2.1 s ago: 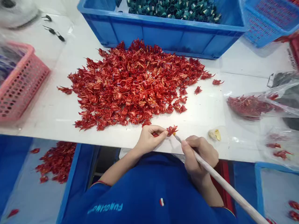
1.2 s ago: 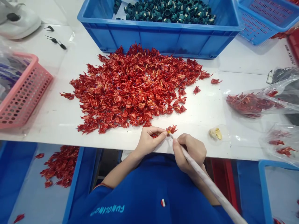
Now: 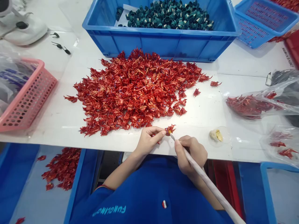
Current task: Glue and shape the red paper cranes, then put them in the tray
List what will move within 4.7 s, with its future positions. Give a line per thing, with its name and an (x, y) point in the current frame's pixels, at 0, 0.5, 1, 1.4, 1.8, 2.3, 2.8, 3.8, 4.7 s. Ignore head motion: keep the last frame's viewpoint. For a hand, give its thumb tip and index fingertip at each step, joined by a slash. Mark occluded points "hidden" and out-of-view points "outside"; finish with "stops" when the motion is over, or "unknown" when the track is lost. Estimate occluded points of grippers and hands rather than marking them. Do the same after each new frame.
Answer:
white-wrapped glue brush: (206, 178) (207, 161) (181, 123) (184, 125) (189, 143) (200, 163) (200, 169) (185, 172) (191, 169)
red paper crane: (170, 129) (164, 132) (55, 164) hidden hidden hidden hidden hidden hidden
red paper crane: (180, 111) (180, 111) (180, 111) (179, 120) (183, 130) (176, 143) (172, 147) stops
left hand: (169, 132)/(166, 136) (161, 130)/(156, 136) (49, 163)/(49, 173) (50, 149)/(57, 148) (146, 130)/(148, 129) (170, 139)/(171, 138) (172, 143)/(168, 144) (172, 142)/(168, 146) (172, 143)/(170, 147)
right hand: (178, 142)/(180, 151) (196, 127)/(188, 123) (174, 118)/(176, 115) (180, 120)/(183, 119) (180, 130)/(191, 132) (181, 136)/(189, 139) (185, 135)/(185, 137) (170, 145)/(174, 142) (172, 141)/(182, 148)

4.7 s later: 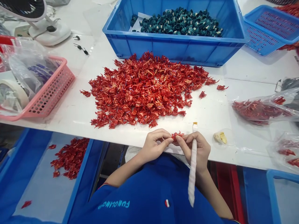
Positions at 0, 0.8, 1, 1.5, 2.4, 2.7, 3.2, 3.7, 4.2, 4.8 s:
white-wrapped glue brush: (193, 165) (202, 177) (204, 178) (206, 181) (180, 131) (192, 151) (187, 160) (201, 172) (197, 175) (209, 176)
red paper crane: (177, 137) (173, 132) (173, 132) (172, 132) (170, 135) (169, 136) (166, 144) (162, 141) stops
red paper crane: (181, 113) (181, 113) (181, 113) (181, 113) (182, 117) (185, 127) (177, 136) stops
left hand: (176, 139)/(174, 143) (172, 135)/(171, 139) (173, 135)/(170, 139) (171, 133)/(168, 138) (168, 137)/(166, 140) (168, 135)/(164, 125) (173, 135)/(170, 138) (173, 133)/(169, 138) (174, 135)/(170, 141) (174, 138)/(173, 141)
right hand: (177, 137)/(186, 145) (177, 144)/(178, 151) (177, 144)/(179, 151) (179, 147)/(181, 155) (182, 120)/(185, 123) (185, 131)/(193, 136) (179, 138)/(185, 144) (178, 139)/(182, 135) (175, 138)/(177, 138) (175, 139)/(186, 147)

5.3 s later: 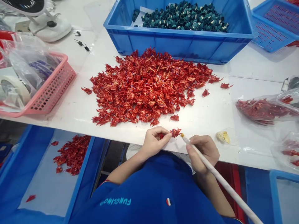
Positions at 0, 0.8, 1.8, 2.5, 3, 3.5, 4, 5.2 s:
white-wrapped glue brush: (220, 179) (212, 180) (217, 183) (204, 179) (213, 154) (177, 131) (213, 153) outside
red paper crane: (176, 133) (176, 133) (176, 132) (177, 132) (141, 139) hidden hidden hidden
red paper crane: (175, 118) (175, 118) (175, 118) (175, 118) (175, 118) (174, 120) (182, 126) outside
left hand: (173, 134)/(172, 138) (174, 135)/(173, 139) (176, 132)/(171, 137) (175, 134)/(172, 138) (139, 139)/(136, 142) unknown
right hand: (186, 143)/(188, 143) (181, 142)/(183, 151) (181, 144)/(184, 153) (179, 141)/(182, 151) (189, 123)/(187, 123) (174, 122)/(177, 124) (188, 125)/(185, 123) outside

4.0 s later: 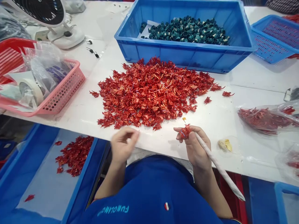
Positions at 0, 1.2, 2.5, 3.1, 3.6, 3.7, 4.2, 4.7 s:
white-wrapped glue brush: (214, 160) outside (191, 168) (195, 167) (202, 170) (202, 170) (201, 173) (199, 178)
red paper crane: (185, 132) outside hidden hidden hidden hidden hidden hidden
red paper crane: hidden (159, 121) (175, 134) (178, 139) (180, 142) (180, 142) (178, 137) (178, 142)
left hand: (137, 131)/(135, 134) (160, 127)/(162, 122) (176, 137)/(171, 137) (181, 144)/(179, 149) (182, 149)/(184, 153) (183, 149)/(183, 152) (178, 143)/(178, 146) (175, 143)/(174, 146)
right hand: (191, 132)/(187, 129) outside (176, 141)/(176, 133) (182, 140)/(177, 135) (183, 139)/(181, 137) (182, 140)/(181, 136) (177, 144)/(179, 140) (177, 146)/(180, 144)

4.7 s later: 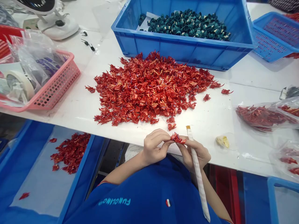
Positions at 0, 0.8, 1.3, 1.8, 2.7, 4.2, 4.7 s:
white-wrapped glue brush: (198, 174) (198, 166) (197, 141) (202, 127) (206, 137) stops
red paper crane: (178, 139) (176, 135) (161, 129) (162, 132) (163, 137) (156, 135) (159, 135)
red paper crane: (171, 126) (171, 126) (171, 126) (172, 126) (177, 133) hidden hidden
red paper crane: (171, 120) (171, 120) (171, 120) (171, 120) (171, 120) (173, 125) (176, 134)
left hand: (174, 140)/(173, 142) (171, 137)/(171, 139) (162, 130)/(158, 126) (170, 128)/(169, 132) (177, 136)/(172, 139) (161, 126)/(158, 129) (176, 135)/(169, 139)
right hand: (176, 143)/(180, 140) (174, 140)/(184, 144) (204, 132)/(201, 133) (200, 129)/(200, 120) (176, 139)/(178, 137) (173, 127)/(173, 126) (178, 130)/(177, 132)

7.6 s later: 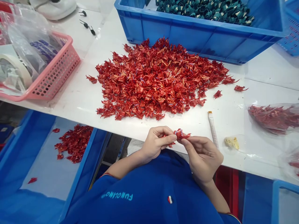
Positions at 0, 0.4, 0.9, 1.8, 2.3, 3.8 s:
red paper crane: (170, 144) (170, 139) (180, 152) (180, 155) (182, 151) (180, 148)
red paper crane: (181, 135) (186, 137) (194, 143) (195, 147) (194, 147) (231, 152)
left hand: (181, 136)/(173, 140) (184, 139)/(179, 141) (196, 144)/(184, 146) (195, 147)/(185, 146) (195, 146)/(187, 147) (193, 146)/(187, 146)
right hand: (181, 139)/(185, 139) (186, 142)/(191, 142) (191, 148)/(200, 147) (190, 150)/(200, 151) (190, 153)/(194, 157) (231, 156)/(240, 159)

